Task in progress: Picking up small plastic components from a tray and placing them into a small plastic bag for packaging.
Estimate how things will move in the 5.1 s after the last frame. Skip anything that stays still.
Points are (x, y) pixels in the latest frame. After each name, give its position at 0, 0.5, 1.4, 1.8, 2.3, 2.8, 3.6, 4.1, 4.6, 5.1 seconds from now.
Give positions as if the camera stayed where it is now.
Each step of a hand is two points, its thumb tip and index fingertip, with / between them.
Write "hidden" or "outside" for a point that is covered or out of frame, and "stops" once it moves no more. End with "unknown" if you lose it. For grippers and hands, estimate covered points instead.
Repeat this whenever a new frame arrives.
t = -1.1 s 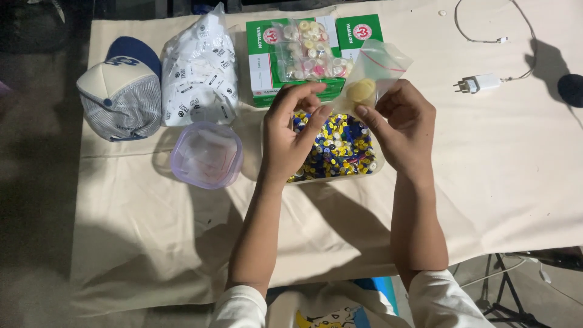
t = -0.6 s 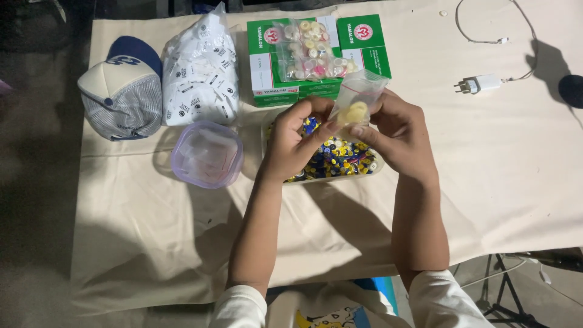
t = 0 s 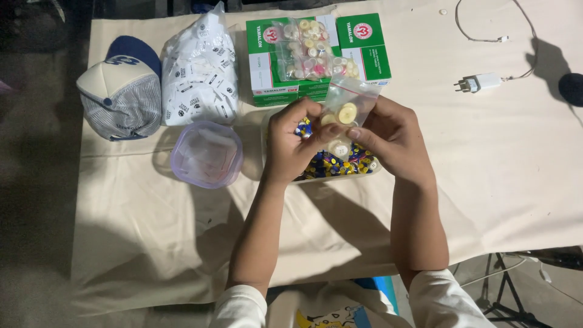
small clear zip bag of buttons: (344, 116) (337, 88) (323, 90) (300, 91) (297, 98) (318, 113) (326, 103) (343, 127) (343, 129) (352, 133)
left hand: (341, 129)/(328, 125) (351, 122)/(342, 93) (339, 116)/(325, 86) (320, 109)/(317, 97) (320, 102)/(317, 99) (334, 123)/(319, 112) (336, 111)/(335, 109) (354, 129)/(351, 134) (348, 130)/(345, 138) (355, 140)/(357, 127)
right hand: (340, 130)/(342, 119) (348, 114)/(346, 93) (340, 119)/(346, 98) (337, 145)/(332, 140) (343, 130)/(338, 123) (360, 107)/(363, 99) (369, 102)/(376, 96) (367, 106)/(372, 105) (361, 111)/(359, 94) (364, 107)/(364, 105)

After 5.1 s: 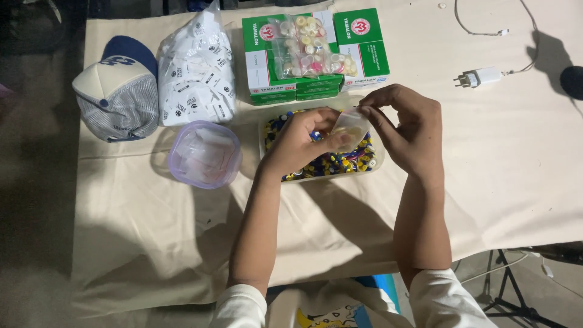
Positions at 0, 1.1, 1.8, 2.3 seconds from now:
small clear zip bag of buttons: (349, 131) (356, 103) (360, 103) (363, 100)
left hand: (352, 138)/(354, 125) (340, 119)/(339, 106) (344, 122)/(339, 114) (341, 129)/(325, 131)
right hand: (361, 104)/(360, 103) (338, 128)/(339, 113) (348, 124)/(350, 102) (353, 127)/(354, 114)

